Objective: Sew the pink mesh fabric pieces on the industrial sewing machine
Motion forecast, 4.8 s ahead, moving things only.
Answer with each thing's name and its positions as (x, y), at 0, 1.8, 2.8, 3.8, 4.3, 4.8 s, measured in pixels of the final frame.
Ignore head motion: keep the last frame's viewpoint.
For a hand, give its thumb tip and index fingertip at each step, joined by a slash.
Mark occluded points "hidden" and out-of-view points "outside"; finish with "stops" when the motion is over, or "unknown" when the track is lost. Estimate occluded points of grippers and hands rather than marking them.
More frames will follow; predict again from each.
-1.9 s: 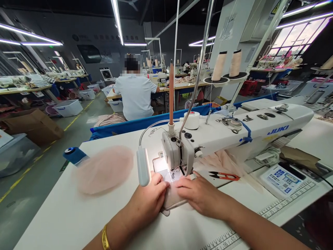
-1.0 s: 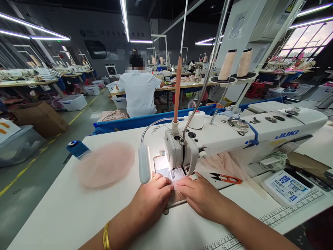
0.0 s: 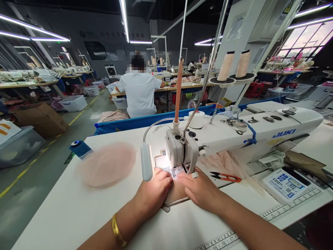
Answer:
sheer pink mesh piece: (172, 174) (129, 182) (133, 180) (128, 194) (122, 192) (123, 188)
orange thread snips: (226, 177) (226, 177) (171, 187) (162, 191) (169, 213) hidden
left hand: (169, 180)/(174, 184) (130, 163)/(129, 167) (124, 177)/(121, 183) (124, 186)/(118, 194) (117, 183)/(114, 189) (117, 183)/(111, 187)

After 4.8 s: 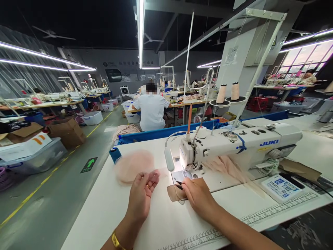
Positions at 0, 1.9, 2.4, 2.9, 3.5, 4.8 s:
sheer pink mesh piece: (153, 177) (139, 165) hidden hidden hidden hidden
sheer pink mesh piece: hidden hidden (240, 168) (210, 189) (189, 209) (186, 203)
orange thread snips: hidden hidden hidden (195, 191) (199, 191) (228, 183)
left hand: (150, 173)/(146, 175) (134, 167)/(139, 164) unknown

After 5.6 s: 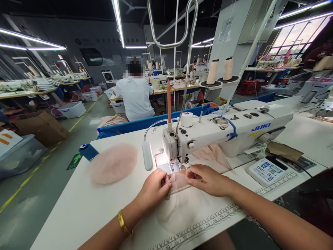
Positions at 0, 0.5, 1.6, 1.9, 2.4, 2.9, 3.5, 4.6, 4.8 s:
left hand: (169, 184)/(166, 186) (171, 180)/(167, 187) (171, 179)/(171, 187) (174, 180)/(171, 186) (175, 179)/(171, 184) (179, 181)/(174, 186) (176, 180)/(169, 184) (172, 179)/(176, 183) (173, 179)/(176, 182)
right hand: (188, 183)/(190, 184) (175, 179)/(176, 182) (175, 178)/(176, 181) (176, 178)/(177, 182) (175, 178)/(176, 181) (174, 178)/(176, 183) (175, 178)/(177, 184) (179, 175)/(176, 175) (180, 176)/(174, 179)

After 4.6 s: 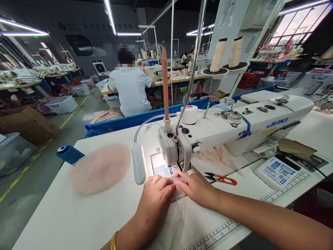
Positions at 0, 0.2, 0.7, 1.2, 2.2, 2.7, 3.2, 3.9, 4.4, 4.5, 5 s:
sheer pink mesh piece: (177, 205) (177, 203) (179, 199) (179, 196) (178, 183) (179, 183) (178, 194) (179, 188) (173, 176) (172, 176) (176, 188)
left hand: (171, 185)/(175, 190) (171, 186)/(176, 189) (170, 186)/(175, 180) (170, 187)/(175, 179) (164, 189)/(166, 193) (173, 189)/(174, 197) (178, 200)/(180, 203) (173, 187)/(176, 190) (171, 177)/(170, 190) (171, 177)/(171, 188) (170, 196)/(175, 201)
right hand: (178, 180)/(175, 179) (180, 181)/(173, 184) (183, 176)/(174, 175) (183, 175)/(173, 174) (181, 173)/(181, 178) (184, 172)/(183, 177) (184, 222)/(186, 202) (178, 200)/(181, 186) (180, 173)/(176, 177) (180, 172)/(175, 176) (180, 209)/(181, 197)

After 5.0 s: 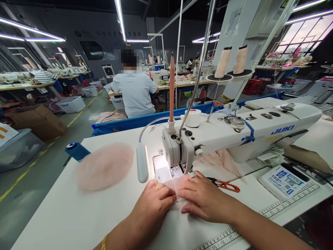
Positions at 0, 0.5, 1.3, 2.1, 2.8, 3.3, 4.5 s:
sheer pink mesh piece: (177, 190) (175, 183) (174, 181) (169, 175) (177, 196) (178, 193) (177, 189)
left hand: (171, 198)/(176, 204) (169, 188)/(173, 194) (168, 187)/(175, 189) (165, 182)/(167, 178) (168, 192)/(171, 199) (170, 190)/(175, 194) (180, 204)/(180, 190)
right hand: (180, 212)/(182, 200) (179, 193)/(183, 192) (179, 191)/(184, 192) (180, 185)/(177, 177) (189, 192)/(185, 196) (190, 188)/(189, 193) (182, 201)/(182, 195)

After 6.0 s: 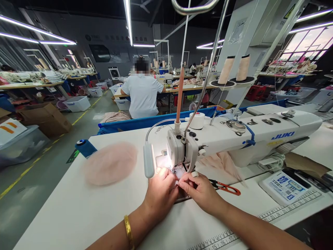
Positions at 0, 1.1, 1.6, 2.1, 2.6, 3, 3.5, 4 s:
orange thread snips: (226, 187) (226, 187) (226, 187) (220, 188) (189, 194) (218, 186) (196, 197) (192, 192)
left hand: (172, 183)/(174, 186) (171, 183)/(177, 188) (180, 186)/(176, 195) (179, 189)/(177, 198) (178, 189)/(177, 199) (180, 189)/(174, 201) (179, 188)/(178, 198) (178, 189)/(175, 199)
right hand: (181, 182)/(184, 191) (183, 181)/(180, 185) (190, 184)/(189, 188) (216, 186)/(212, 188) (184, 191)/(188, 196) (210, 181)/(211, 187) (194, 198)/(194, 196) (194, 188)/(190, 194)

